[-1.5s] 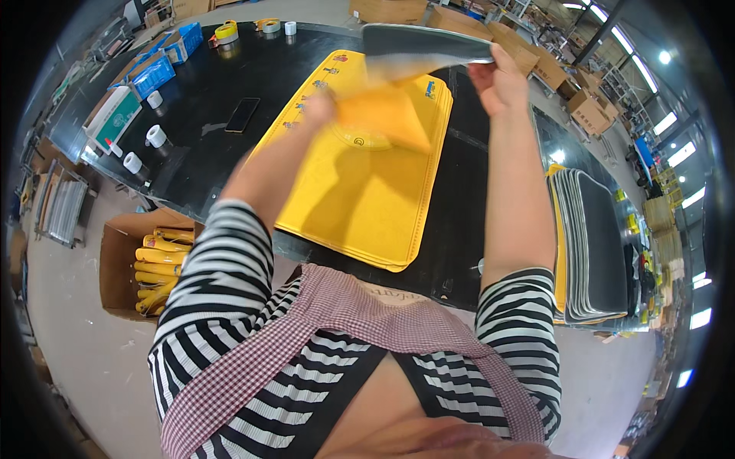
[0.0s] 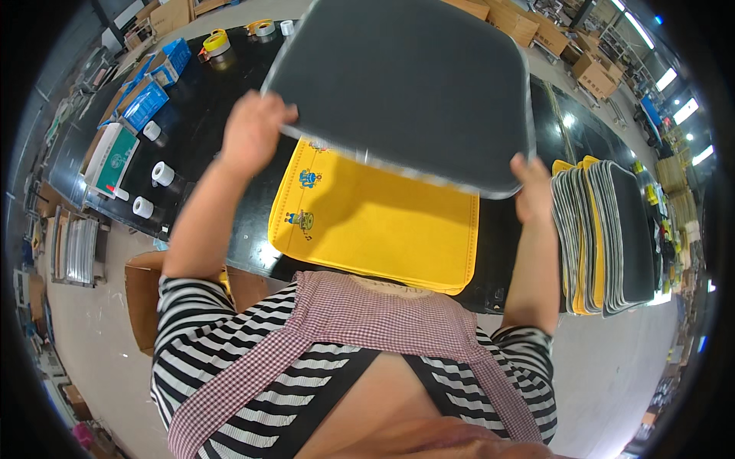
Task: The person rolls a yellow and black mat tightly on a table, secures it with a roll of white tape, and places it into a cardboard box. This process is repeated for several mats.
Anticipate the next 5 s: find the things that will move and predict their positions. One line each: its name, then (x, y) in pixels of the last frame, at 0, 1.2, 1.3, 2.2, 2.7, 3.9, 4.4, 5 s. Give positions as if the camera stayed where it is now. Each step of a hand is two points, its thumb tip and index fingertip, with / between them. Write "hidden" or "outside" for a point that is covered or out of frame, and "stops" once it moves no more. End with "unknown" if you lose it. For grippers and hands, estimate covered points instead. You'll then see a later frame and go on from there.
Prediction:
yellow and black mat: (400, 90) (386, 163) (387, 166) (379, 182) (380, 188) (380, 186) (383, 182) (385, 172)
left hand: (274, 122)/(290, 113) (318, 186)/(312, 184) (321, 185)/(318, 179) (347, 239)/(354, 225) (342, 246)/(350, 239) (318, 227)/(328, 223) (323, 225)/(320, 220) (327, 209)/(326, 206)
right hand: (518, 154)/(513, 150) (474, 225)/(472, 212) (439, 231)/(443, 211) (412, 253)/(409, 237) (410, 264)/(405, 252) (440, 257)/(424, 248) (437, 251)/(438, 248) (444, 242)/(439, 229)

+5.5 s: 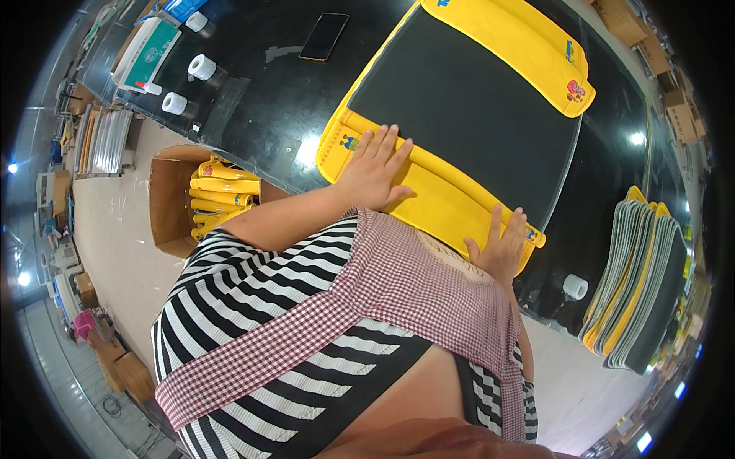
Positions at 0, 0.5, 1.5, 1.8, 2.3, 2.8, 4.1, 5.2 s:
yellow and black mat: (465, 120) (492, 85) (493, 89) (456, 141) (454, 135) (479, 105) (450, 163) (457, 154)
left hand: (411, 187)/(408, 141) (469, 93)/(462, 62) (458, 110)/(455, 87) (407, 203)/(408, 173) (443, 171)/(432, 156) (490, 112)/(489, 81) (357, 120)/(346, 101) (383, 85)/(383, 64)
right hand: (470, 237)/(498, 206) (519, 166)/(530, 150) (511, 146)/(525, 134) (465, 239)/(485, 217) (489, 210)/(495, 199) (509, 148)/(526, 130) (528, 231)/(547, 222) (481, 201)/(511, 181)

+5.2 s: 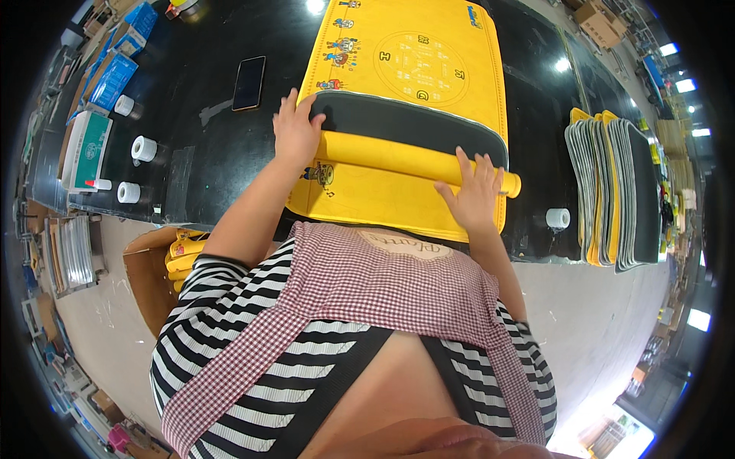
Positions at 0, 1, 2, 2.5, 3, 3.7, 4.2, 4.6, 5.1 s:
yellow and black mat: (404, 149) (409, 121) (421, 171) (416, 176) (409, 173) (405, 184) (404, 166) (405, 127) (408, 100)
white tape roll: (558, 218) (558, 218) (558, 218) (549, 224) (432, 163) (414, 226) (421, 169) (418, 146) (433, 79)
left hand: (316, 112)/(309, 94) (378, 135)/(380, 103) (404, 187)/(425, 157) (412, 190)/(425, 163) (419, 188)/(413, 146) (405, 159)/(397, 149) (386, 193)/(393, 155) (389, 143)/(396, 110) (390, 111)/(400, 83)
right hand: (441, 181)/(461, 152) (434, 144)/(451, 118) (477, 182)/(490, 154) (555, 224)/(551, 219) (425, 157)/(423, 156) (407, 207)/(421, 153) (412, 172)/(411, 126) (409, 143)/(409, 117) (416, 90)/(415, 76)

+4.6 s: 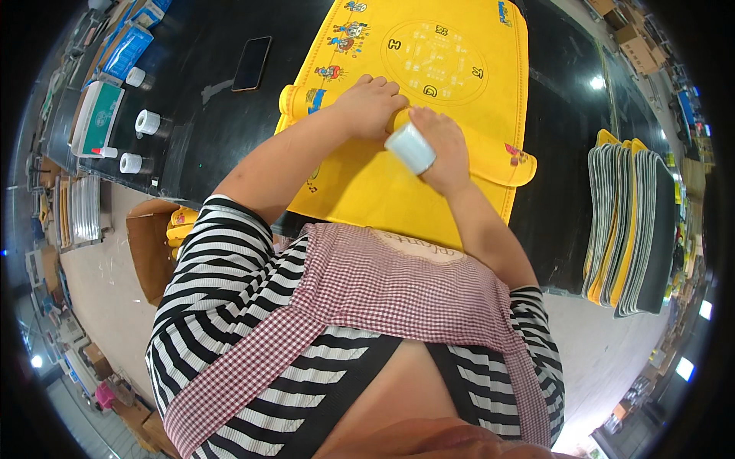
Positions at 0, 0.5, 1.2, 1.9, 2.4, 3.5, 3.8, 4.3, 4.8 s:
yellow and black mat: (407, 124) (415, 95) (405, 92) (386, 45) (142, 219) hidden hidden hidden hidden
yellow and black mat: (396, 178) (396, 178) (396, 178) (396, 178) (396, 178) (398, 116) (373, 131) outside (419, 103)
white tape roll: (410, 149) (440, 75) (431, 85) (461, 161) (562, 223) (558, 205) stops
left hand: (389, 139)/(401, 104) (394, 104)/(407, 75) (385, 112)/(394, 91) (386, 61)/(369, 45) (145, 208)/(132, 218) (395, 200)/(402, 170) (380, 183)/(349, 143) outside (316, 186)/(327, 181)
right hand: (407, 142)/(410, 113) (425, 84)/(427, 68) (415, 94)/(421, 75) (451, 165)/(450, 145) (567, 226)/(559, 224) (370, 99)/(368, 92) (340, 44)/(343, 36) unknown

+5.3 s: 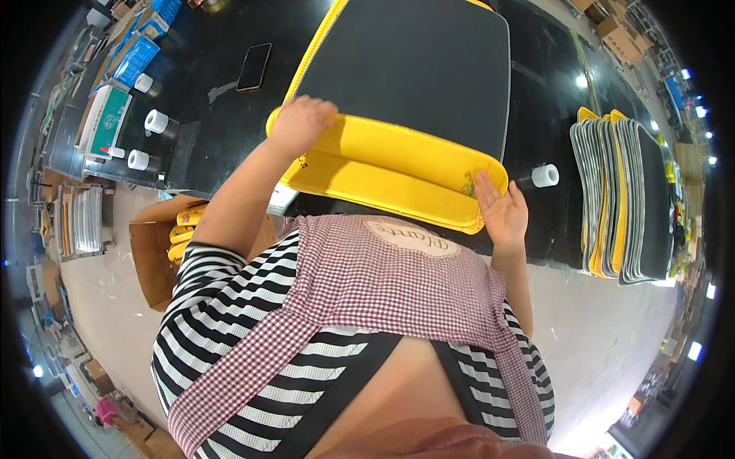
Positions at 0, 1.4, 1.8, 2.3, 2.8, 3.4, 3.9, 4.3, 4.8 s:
yellow and black mat: (402, 98) (391, 124) (394, 121) (392, 124) (393, 120) (392, 119) (395, 113) (397, 110) (410, 86)
left hand: (327, 123)/(332, 117) (351, 187)/(355, 183) (356, 173)/(354, 171) (321, 171)/(335, 164) (325, 160)/(313, 153) (324, 156)/(313, 148) (315, 159)/(319, 148) (315, 158)/(329, 143) (386, 96)/(372, 61)
right hand: (507, 183)/(493, 171) (407, 206)/(402, 196) (412, 194)/(416, 193) (433, 214)/(418, 193) (443, 198)/(446, 194) (445, 196)/(455, 197) (450, 206)/(453, 202) (450, 203)/(451, 183) (464, 124)/(473, 101)

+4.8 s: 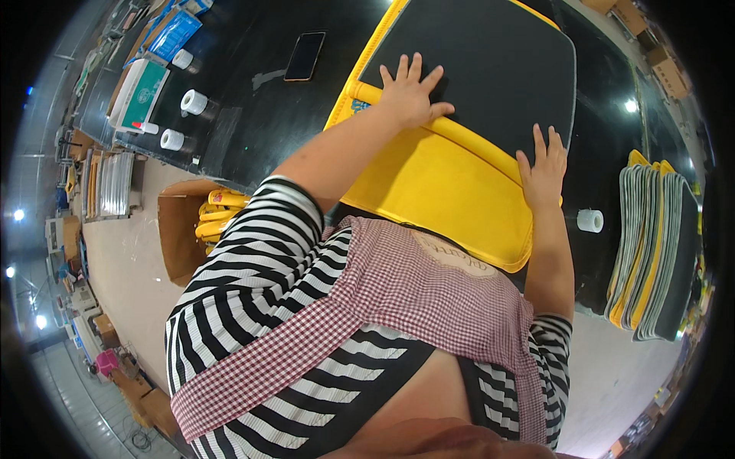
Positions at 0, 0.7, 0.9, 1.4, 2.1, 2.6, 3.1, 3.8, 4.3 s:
yellow and black mat: (469, 98) (480, 87) (473, 88) (441, 146) (452, 133) (445, 142) (442, 128) (454, 81) (446, 175)
left hand: (447, 110)/(435, 69) (439, 112)/(441, 90) (432, 119)/(427, 101) (423, 181)/(425, 138) (353, 130)/(353, 125) (338, 159)/(333, 145) (401, 180)/(399, 142) (439, 105)/(436, 79) (417, 211)/(420, 178)
right hand: (521, 153)/(534, 131) (511, 150)/(525, 131) (510, 157)/(516, 140) (495, 210)/(506, 173) (530, 195)/(533, 178) (535, 212)/(543, 198) (542, 180)/(546, 160) (483, 117)/(495, 94) (469, 234)/(482, 202)

